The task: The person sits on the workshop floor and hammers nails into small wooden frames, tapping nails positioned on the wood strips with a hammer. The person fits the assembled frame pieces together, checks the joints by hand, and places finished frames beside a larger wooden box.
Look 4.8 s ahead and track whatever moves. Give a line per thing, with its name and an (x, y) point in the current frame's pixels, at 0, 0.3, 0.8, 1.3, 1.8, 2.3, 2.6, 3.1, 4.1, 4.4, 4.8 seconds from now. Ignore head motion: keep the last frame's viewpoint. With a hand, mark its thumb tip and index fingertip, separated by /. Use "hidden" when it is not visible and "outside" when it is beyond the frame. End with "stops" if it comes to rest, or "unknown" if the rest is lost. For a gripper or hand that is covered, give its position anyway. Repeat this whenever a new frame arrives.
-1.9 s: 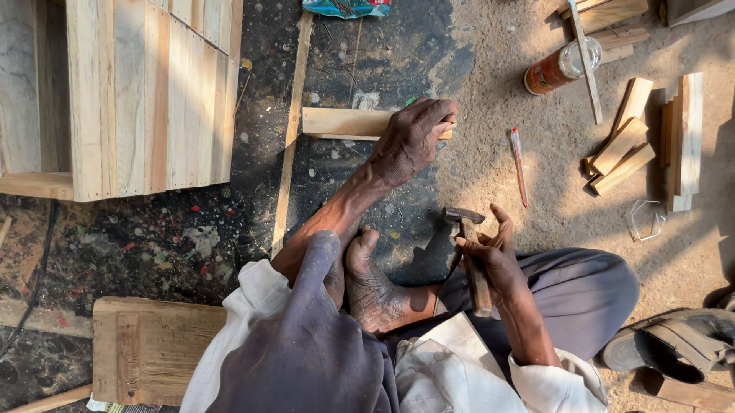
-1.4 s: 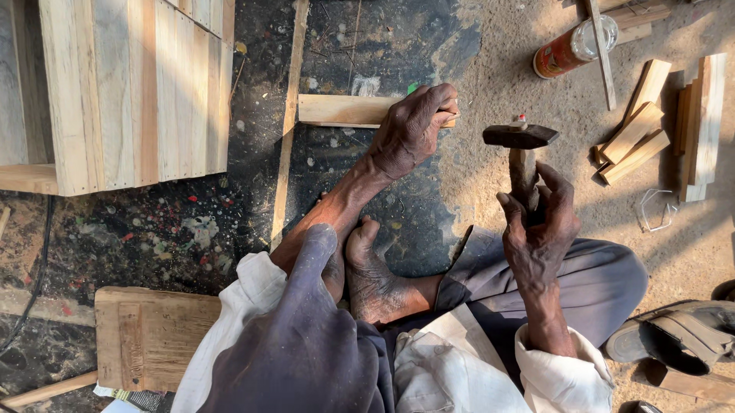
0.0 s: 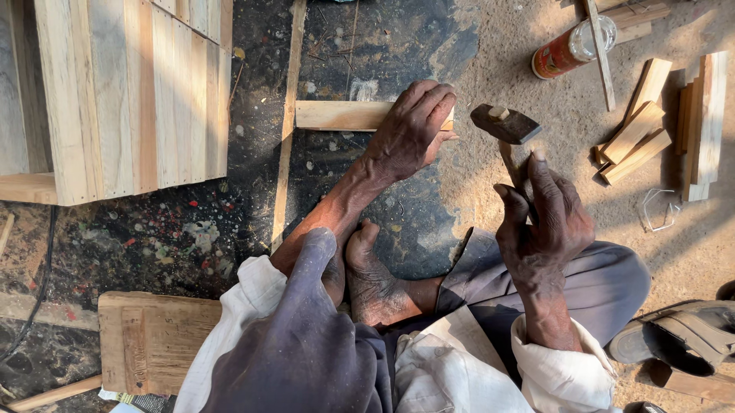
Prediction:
hammer with wooden handle: (513, 147) (503, 145) (480, 139) (474, 140) (502, 147) (506, 150) (489, 142) (475, 142) (456, 155) stops
small rectangular wooden frame: (374, 117) (372, 118) (374, 116) (374, 116) (374, 116) (376, 116) (372, 117) (367, 118) (352, 121) (349, 120) (352, 136)
left hand: (455, 141)/(452, 96) (445, 134)/(447, 102) (448, 129)/(446, 103) (449, 130)/(447, 100) (439, 128)/(446, 101) (445, 125)/(446, 100) (444, 129)/(443, 101) (438, 130)/(443, 91) (361, 150)/(362, 134) (343, 125)/(345, 115) (345, 116)/(358, 98)
right hand: (504, 180)/(531, 157) (492, 175)/(515, 149) (489, 174)/(500, 149) (491, 174)/(499, 151) (495, 174)/(515, 147) (488, 170)/(503, 145) (489, 169)/(505, 144) (483, 175)/(494, 145) (451, 176)/(461, 157) stops

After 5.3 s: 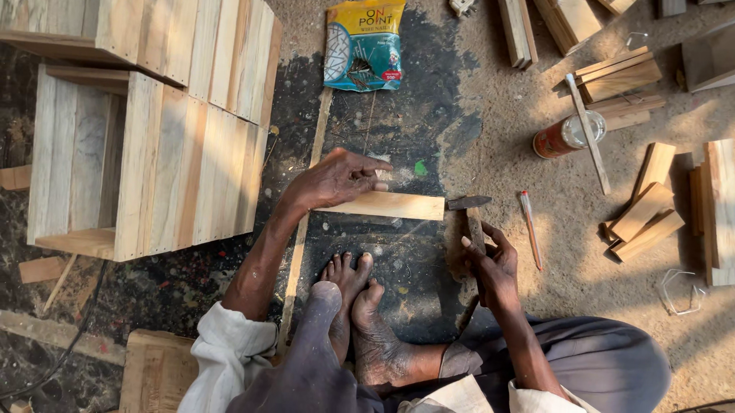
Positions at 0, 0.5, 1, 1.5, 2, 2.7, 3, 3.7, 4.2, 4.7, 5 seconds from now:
hammer with wooden handle: (474, 225) (476, 226) (475, 225) (475, 225) (475, 224) (475, 225) (475, 225) (472, 221) (488, 224) (503, 224) (492, 221)
left hand: (382, 188)/(387, 169) (332, 108)/(344, 90) (360, 115)/(366, 112) (354, 125)/(359, 122) (349, 127)/(355, 127) (356, 129)/(360, 128) (339, 132)/(350, 123) (341, 113)/(343, 106) (441, 189)/(445, 182) (439, 189)/(446, 173) (442, 191)/(446, 176)
right hand: (465, 243)/(475, 223) (467, 244)/(476, 224) (465, 244)/(476, 224) (465, 243)/(475, 224) (464, 243)/(475, 224) (464, 242)/(476, 224) (465, 242)/(474, 224) (464, 237)/(474, 219) (475, 249)/(496, 220) (489, 257)/(522, 227) (482, 257)/(511, 227)

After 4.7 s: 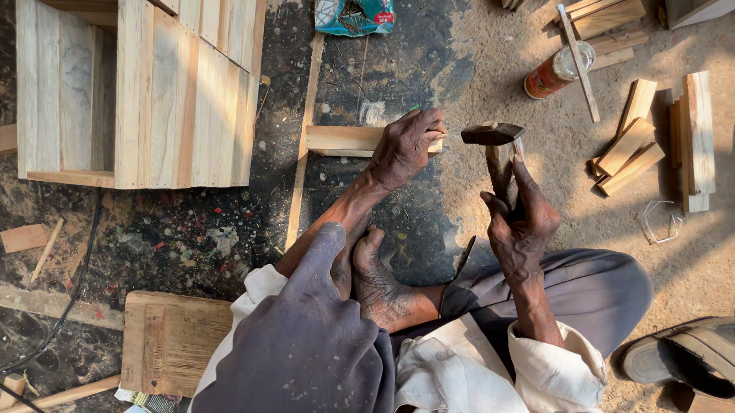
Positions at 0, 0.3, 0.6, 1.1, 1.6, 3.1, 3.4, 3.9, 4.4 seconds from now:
hammer with wooden handle: (498, 159) (489, 153) (472, 150) (477, 145) (498, 145) (492, 142) (501, 143) (492, 143) (474, 142)
left hand: (435, 132)/(441, 113) (438, 134)/(442, 116) (436, 138)/(441, 113) (442, 136)/(441, 117) (443, 158)/(440, 128) (441, 153)/(435, 132) (442, 152)/(436, 131) (443, 152)/(436, 136) (428, 148)/(436, 120)
right hand: (485, 194)/(516, 159) (479, 191)/(508, 155) (480, 191)/(491, 156) (484, 181)/(495, 151) (491, 186)/(517, 152) (490, 178)/(500, 147) (492, 175)/(503, 144) (490, 175)/(500, 146) (485, 177)/(491, 149)

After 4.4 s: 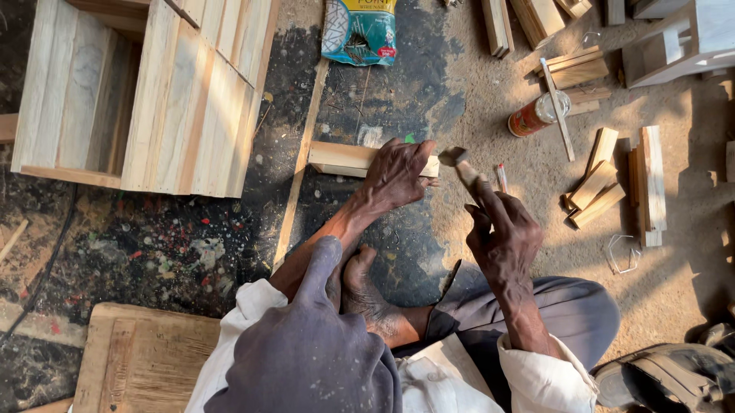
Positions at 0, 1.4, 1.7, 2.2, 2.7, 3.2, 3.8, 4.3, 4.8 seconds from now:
hammer with wooden handle: (465, 172) (483, 175) (481, 180) (459, 181) (465, 225) hidden hidden hidden (471, 225)
small rectangular wooden frame: (373, 162) (374, 162) (373, 162) (374, 161) (374, 163) (383, 165) (377, 181) (380, 164) (379, 163)
left hand: (418, 174)/(428, 149) (431, 174)/(430, 146) (426, 173)/(430, 145) (427, 172)/(429, 144) (356, 147)/(316, 115) (326, 163)/(322, 148) (347, 208)/(317, 179) (332, 181)/(315, 157) (403, 176)/(387, 134)
right hand: (473, 205)/(480, 179) (478, 203)/(484, 180) (474, 205)/(483, 178) (469, 213)/(471, 190) (457, 243)/(477, 218) (447, 169)/(447, 158) (442, 194)/(444, 182) (437, 197)/(441, 180) (462, 243)/(486, 219)

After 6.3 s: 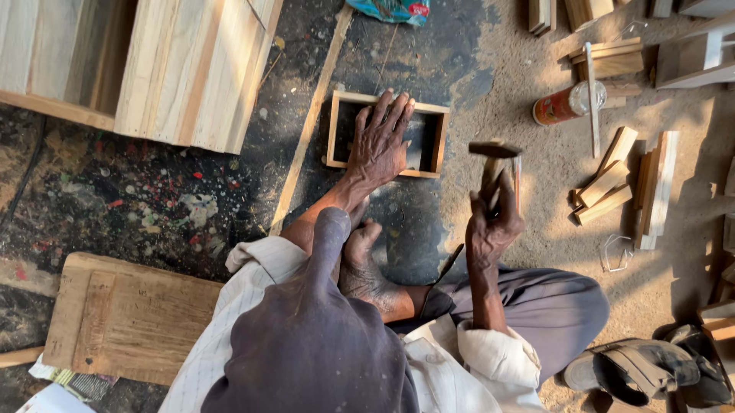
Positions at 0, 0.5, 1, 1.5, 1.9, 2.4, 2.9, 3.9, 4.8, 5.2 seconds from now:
hammer with wooden handle: (493, 170) (473, 125) (468, 143) (483, 132) (477, 144) (506, 203) (488, 187) (436, 127) (404, 95) (490, 207)
small rectangular wooden frame: (387, 135) (388, 135) (385, 136) (385, 135) (384, 134) (391, 119) (384, 135) (401, 135) (392, 135) (392, 137)
left hand: (407, 145)/(410, 101) (405, 145)/(410, 103) (403, 146)/(407, 103) (397, 144)/(406, 101) (402, 138)/(408, 98) (372, 97)/(376, 89) (399, 130)/(393, 124) (413, 135)/(412, 133) (432, 139)/(429, 137) (403, 129)/(397, 123)
right hand: (477, 192)/(503, 174) (470, 149)/(485, 129) (457, 164)/(471, 138) (470, 154)/(496, 129) (466, 171)/(487, 150) (488, 222)/(518, 203) (477, 211)/(497, 192) (445, 170)/(459, 135) (417, 139)/(421, 102) (475, 226)/(503, 206)

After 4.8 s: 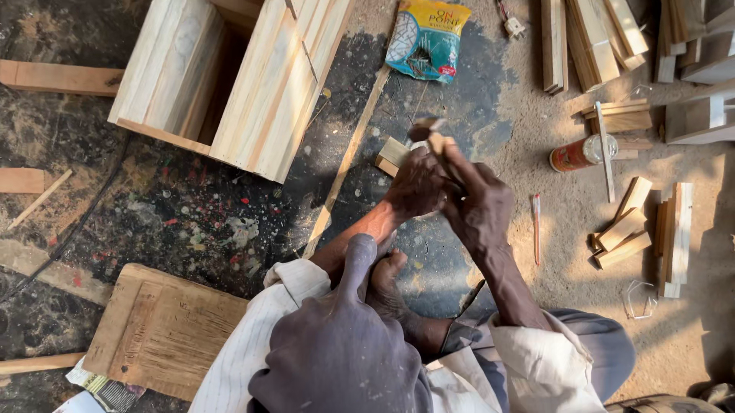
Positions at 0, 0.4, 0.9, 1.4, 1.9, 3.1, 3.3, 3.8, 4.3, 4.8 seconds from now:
hammer with wooden handle: (434, 141) (510, 248) (502, 213) (496, 209) (485, 236) (464, 152) (475, 157) (470, 207) (497, 222) (483, 220)
small rectangular wooden frame: (419, 176) (419, 178) (411, 181) (418, 180) (403, 162) (401, 174) (402, 173) (401, 172) (401, 170) (393, 187)
left hand: (456, 181)/(454, 179) (429, 171)/(424, 166) (425, 193)/(419, 175) (430, 179)/(427, 163) (432, 158)/(412, 140) (427, 188)/(414, 145) (423, 190)/(414, 146) (423, 182)/(418, 141) (420, 198)/(420, 161) (396, 188)/(409, 181)
right hand: (444, 179)/(449, 148) (496, 265)/(523, 247) (495, 238)/(513, 218) (492, 239)/(513, 216) (475, 256)/(497, 240) (461, 181)/(472, 155) (476, 188)/(490, 160) (476, 236)/(483, 211) (487, 244)/(510, 224) (475, 240)/(497, 221)

